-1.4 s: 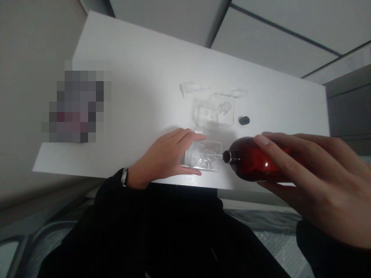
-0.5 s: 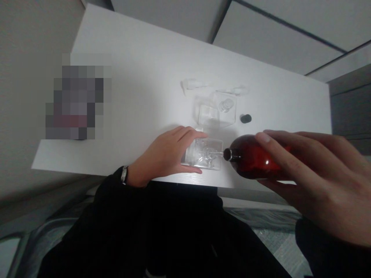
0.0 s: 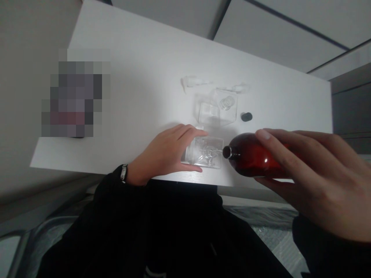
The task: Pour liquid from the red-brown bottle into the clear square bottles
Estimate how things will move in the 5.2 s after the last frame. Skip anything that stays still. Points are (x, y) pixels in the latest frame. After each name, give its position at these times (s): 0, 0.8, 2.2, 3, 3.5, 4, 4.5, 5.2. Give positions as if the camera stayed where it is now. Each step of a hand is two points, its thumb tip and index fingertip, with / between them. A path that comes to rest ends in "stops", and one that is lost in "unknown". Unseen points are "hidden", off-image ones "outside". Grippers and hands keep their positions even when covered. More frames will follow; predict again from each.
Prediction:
red-brown bottle: (261, 154) (354, 244) (326, 228) (265, 173) (265, 167) stops
clear square bottle: (203, 151) (177, 129) (182, 114) stops
clear square bottle: (217, 107) (217, 107) (214, 155) stops
left hand: (202, 170)/(205, 136) (174, 142)/(174, 109) (211, 163)/(225, 133) (211, 171)/(215, 145) stops
right hand: (262, 163)/(261, 133) (296, 232)/outside (277, 217)/outside (247, 174)/(284, 152) (248, 171)/(280, 145) (250, 168)/(277, 144) (254, 168)/(275, 143) (257, 167)/(271, 144)

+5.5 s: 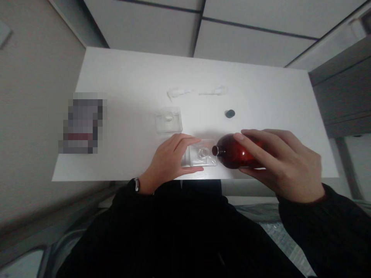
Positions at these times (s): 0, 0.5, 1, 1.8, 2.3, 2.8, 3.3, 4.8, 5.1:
right hand: (239, 156)/(236, 132) (239, 155)/(236, 131) (239, 155)/(234, 131) (244, 153)/(231, 133) (245, 152)/(232, 133) (243, 152)/(234, 132) (245, 152)/(236, 133) (245, 151)/(234, 132) (248, 151)/(235, 132)

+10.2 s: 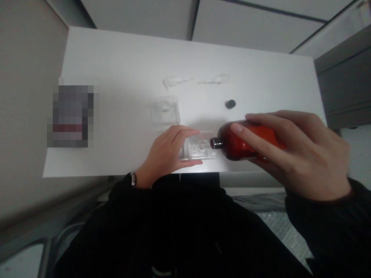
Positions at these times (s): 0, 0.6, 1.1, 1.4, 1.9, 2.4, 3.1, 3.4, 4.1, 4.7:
red-brown bottle: (249, 141) (250, 140) (251, 139) (251, 139) (253, 138) (254, 138) (252, 139) (253, 139) (254, 138) (257, 137)
right hand: (250, 142)/(234, 124) (252, 141)/(236, 123) (253, 141)/(237, 123) (251, 142)/(237, 123) (255, 138)/(238, 122) (256, 138)/(237, 123) (254, 142)/(235, 124) (256, 141)/(236, 124) (260, 140)/(237, 124) (257, 138)/(238, 122)

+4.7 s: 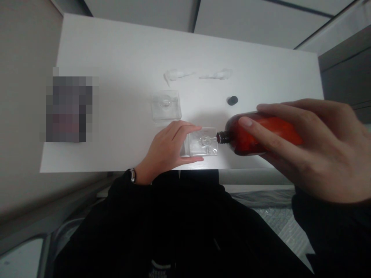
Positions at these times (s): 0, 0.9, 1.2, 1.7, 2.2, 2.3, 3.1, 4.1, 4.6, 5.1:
red-brown bottle: (261, 134) (263, 133) (263, 133) (263, 133) (264, 134) (263, 134) (261, 134) (256, 134) (253, 133) (250, 133)
right hand: (261, 135)/(244, 117) (263, 135)/(245, 117) (263, 135)/(245, 117) (262, 137)/(242, 119) (263, 138)/(245, 119) (262, 140)/(244, 121) (261, 140)/(239, 121) (260, 140)/(232, 124) (257, 139)/(228, 123) (258, 136)/(225, 122)

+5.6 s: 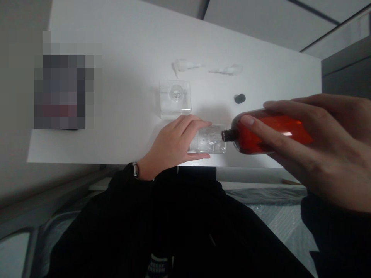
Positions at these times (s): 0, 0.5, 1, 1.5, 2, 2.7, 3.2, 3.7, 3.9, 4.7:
red-brown bottle: (268, 131) (265, 133) (265, 131) (268, 131) (267, 132) (264, 133) (259, 136) (249, 137) stops
right hand: (272, 134)/(246, 116) (277, 134)/(241, 118) (275, 134)/(239, 118) (296, 136)/(240, 118) (296, 139)/(237, 120) (295, 145)/(231, 122) (254, 162)/(221, 126) (283, 161)/(215, 126) (290, 168)/(215, 134) (278, 175)/(211, 129)

